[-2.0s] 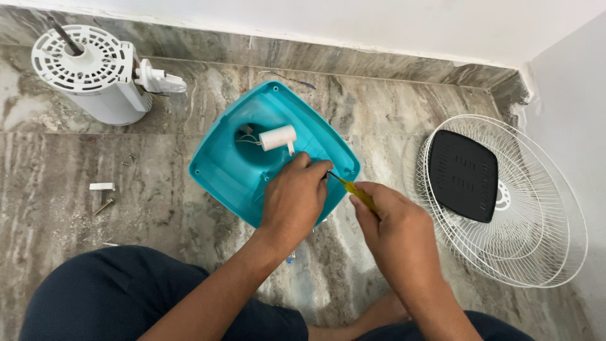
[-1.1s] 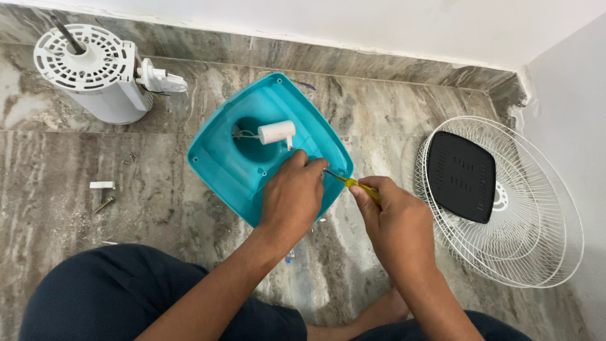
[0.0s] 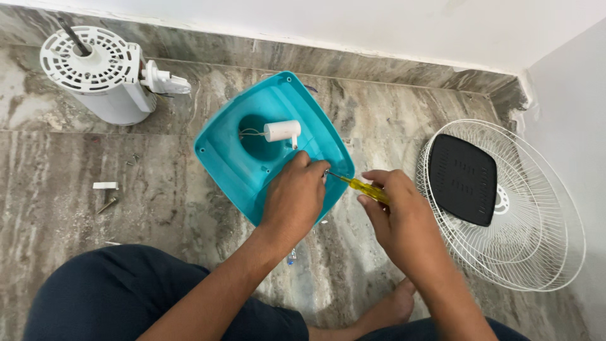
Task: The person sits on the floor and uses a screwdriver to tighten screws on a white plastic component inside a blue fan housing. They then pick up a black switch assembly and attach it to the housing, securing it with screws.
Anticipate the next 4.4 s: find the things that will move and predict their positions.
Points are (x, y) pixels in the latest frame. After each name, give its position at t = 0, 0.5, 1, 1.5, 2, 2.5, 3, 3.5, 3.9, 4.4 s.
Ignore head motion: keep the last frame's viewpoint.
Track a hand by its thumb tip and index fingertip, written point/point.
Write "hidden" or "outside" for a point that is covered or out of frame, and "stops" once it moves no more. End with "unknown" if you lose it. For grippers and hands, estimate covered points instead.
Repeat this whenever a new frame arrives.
teal plastic fan base: (275, 150) (273, 150) (274, 149) (276, 155) (279, 157) (276, 158) (280, 157) (293, 163) (306, 160) (322, 150)
yellow screwdriver: (362, 187) (362, 183) (359, 186) (361, 187) (365, 189) (362, 187) (366, 187) (394, 158) (399, 158) (412, 161)
left hand: (323, 180)/(326, 167) (325, 178)/(326, 164) (327, 180)/(329, 167) (327, 180)/(330, 167) (329, 183)/(331, 170) (328, 180)/(328, 168) (330, 182)/(331, 171) (351, 195)/(353, 173) (361, 199)/(362, 177) (354, 205)/(351, 179)
right hand: (361, 198)/(369, 182) (373, 195)/(372, 182) (359, 195)/(369, 185) (361, 197)/(368, 185) (359, 195)/(371, 183) (362, 198)/(369, 185) (366, 189)/(373, 186) (375, 181)/(390, 153) (384, 178)/(395, 154) (393, 174)/(407, 150)

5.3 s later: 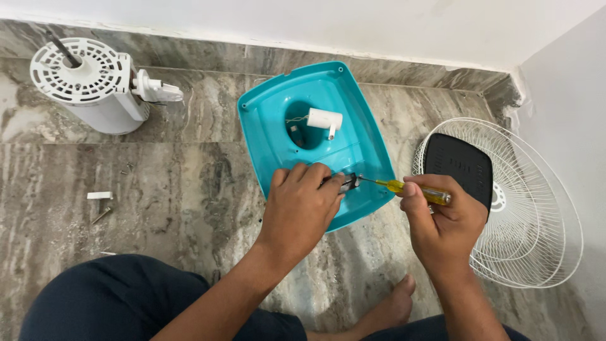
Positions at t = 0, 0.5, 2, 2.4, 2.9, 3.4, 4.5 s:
teal plastic fan base: (315, 147) (313, 147) (312, 151) (313, 151) (313, 158) (317, 175) (323, 181)
yellow screwdriver: (403, 188) (401, 190) (384, 190) (380, 195) (379, 197) (384, 182) (361, 196)
black switch assembly: (345, 184) (343, 184) (340, 188) (339, 187) (337, 192) (333, 208) (322, 219)
left hand: (340, 200)/(341, 180) (339, 200)/(340, 180) (330, 202)/(334, 186) (330, 201)/(333, 185) (325, 203)/(331, 191) (318, 219)/(326, 210) (304, 250)/(301, 224)
right hand: (408, 182)/(410, 179) (404, 182)/(411, 178) (379, 194)/(387, 174) (377, 199)/(388, 189) (374, 194)/(388, 193) (389, 192)/(388, 171) (369, 205)/(365, 188)

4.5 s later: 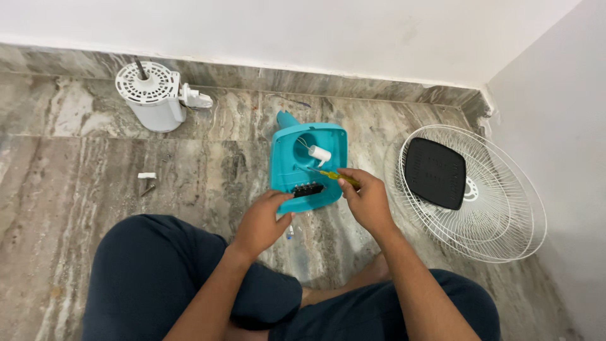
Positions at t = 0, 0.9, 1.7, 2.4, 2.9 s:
teal plastic fan base: (308, 164) (290, 155) stops
yellow screwdriver: (336, 176) (324, 166) (325, 170) (219, 159) (188, 170)
black switch assembly: (307, 190) (291, 186) stops
left hand: (293, 214)/(292, 196) (265, 156)/(265, 154) (191, 114)/(198, 114) (154, 141)/(148, 141) (160, 169)/(150, 175)
right hand: (341, 182)/(340, 171) (326, 171)/(327, 161) (331, 176)/(329, 166) (210, 166)/(211, 168) (178, 182)/(181, 173)

